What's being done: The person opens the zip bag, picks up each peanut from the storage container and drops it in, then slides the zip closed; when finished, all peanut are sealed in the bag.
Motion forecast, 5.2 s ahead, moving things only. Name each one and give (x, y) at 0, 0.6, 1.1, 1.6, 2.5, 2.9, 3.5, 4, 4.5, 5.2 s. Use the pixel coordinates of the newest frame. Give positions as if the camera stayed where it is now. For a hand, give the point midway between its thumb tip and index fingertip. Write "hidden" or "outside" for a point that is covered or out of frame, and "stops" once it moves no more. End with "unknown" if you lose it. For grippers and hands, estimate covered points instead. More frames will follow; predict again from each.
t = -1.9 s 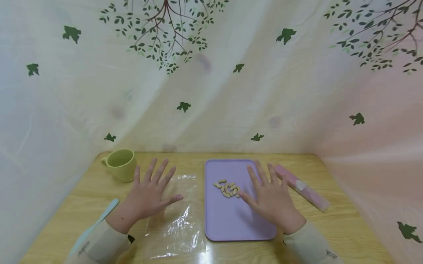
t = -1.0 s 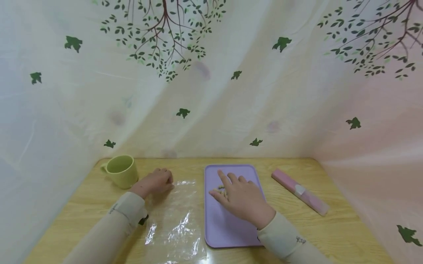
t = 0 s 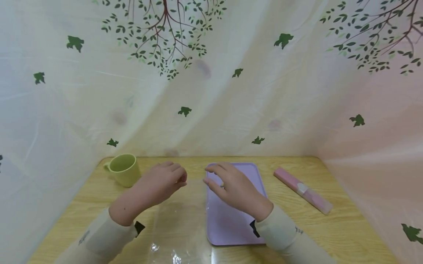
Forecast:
clear zip bag: (180, 224) (193, 221) (195, 221) (192, 222) (178, 210) (173, 209) (174, 210) (175, 211) (181, 208) (192, 202)
left hand: (184, 183) (199, 185) (202, 185) (200, 191) (205, 190) (205, 190) (205, 194) (201, 199) (199, 202) (200, 211)
right hand: (205, 177) (203, 186) (207, 188) (207, 189) (206, 192) (206, 191) (209, 190) (208, 191) (212, 184) (220, 176)

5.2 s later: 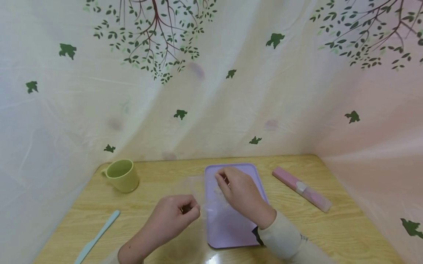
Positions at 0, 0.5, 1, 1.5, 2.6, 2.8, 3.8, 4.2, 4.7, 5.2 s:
clear zip bag: (190, 205) (187, 190) (177, 187) (175, 193) (184, 197) (185, 197) (183, 200) stops
left hand: (197, 213) (182, 188) (186, 179) (200, 184) (189, 185) (192, 185) (192, 186) stops
right hand: (217, 178) (224, 177) (215, 189) (212, 191) (216, 195) (216, 194) (233, 172) (233, 177) (225, 183) (224, 186)

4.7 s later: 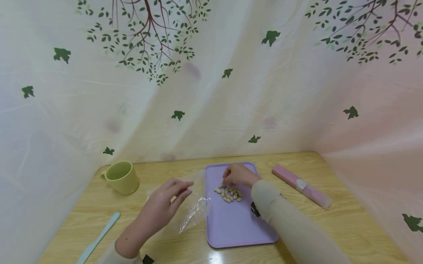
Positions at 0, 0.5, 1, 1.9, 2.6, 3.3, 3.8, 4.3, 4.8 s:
peanut in shell: (222, 186) (222, 186) (222, 188) (218, 176) (204, 192) (198, 212) stops
right hand: (224, 182) (223, 186) (222, 187) (218, 177) (205, 191) (217, 180) (231, 173) (239, 179) (241, 191)

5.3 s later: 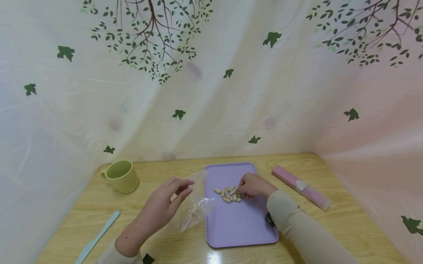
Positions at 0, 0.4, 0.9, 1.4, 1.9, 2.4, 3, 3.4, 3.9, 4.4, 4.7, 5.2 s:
peanut in shell: (239, 194) (238, 194) (237, 186) (228, 177) (213, 184) hidden hidden hidden hidden hidden hidden hidden
right hand: (239, 193) (239, 194) (237, 184) (228, 174) (214, 181) (206, 186) (222, 175) (231, 171) (234, 173) (235, 180) (234, 185) (234, 190)

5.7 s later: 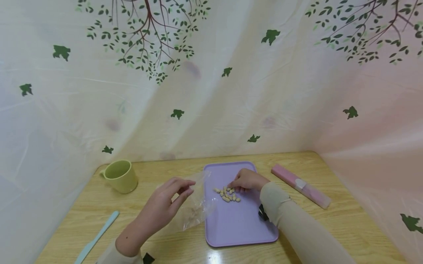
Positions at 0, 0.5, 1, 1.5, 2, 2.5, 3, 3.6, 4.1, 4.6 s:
peanut in shell: (229, 188) (229, 185) (226, 173) (216, 180) hidden hidden hidden hidden hidden hidden
right hand: (233, 189) (231, 186) (229, 171) (219, 177) (214, 185) (225, 176) (231, 173) (236, 186) (240, 198) (238, 201)

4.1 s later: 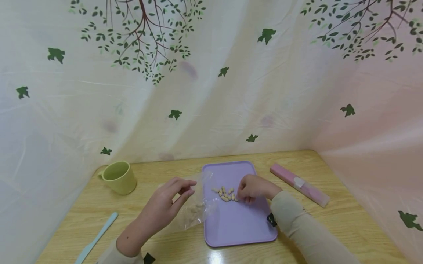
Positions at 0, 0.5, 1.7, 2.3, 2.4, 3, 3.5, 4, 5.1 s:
peanut in shell: (237, 199) (236, 200) (216, 184) hidden hidden hidden hidden hidden hidden
right hand: (240, 198) (238, 201) (216, 185) (215, 185) (218, 181) (227, 172) (232, 182) (232, 190) (232, 185)

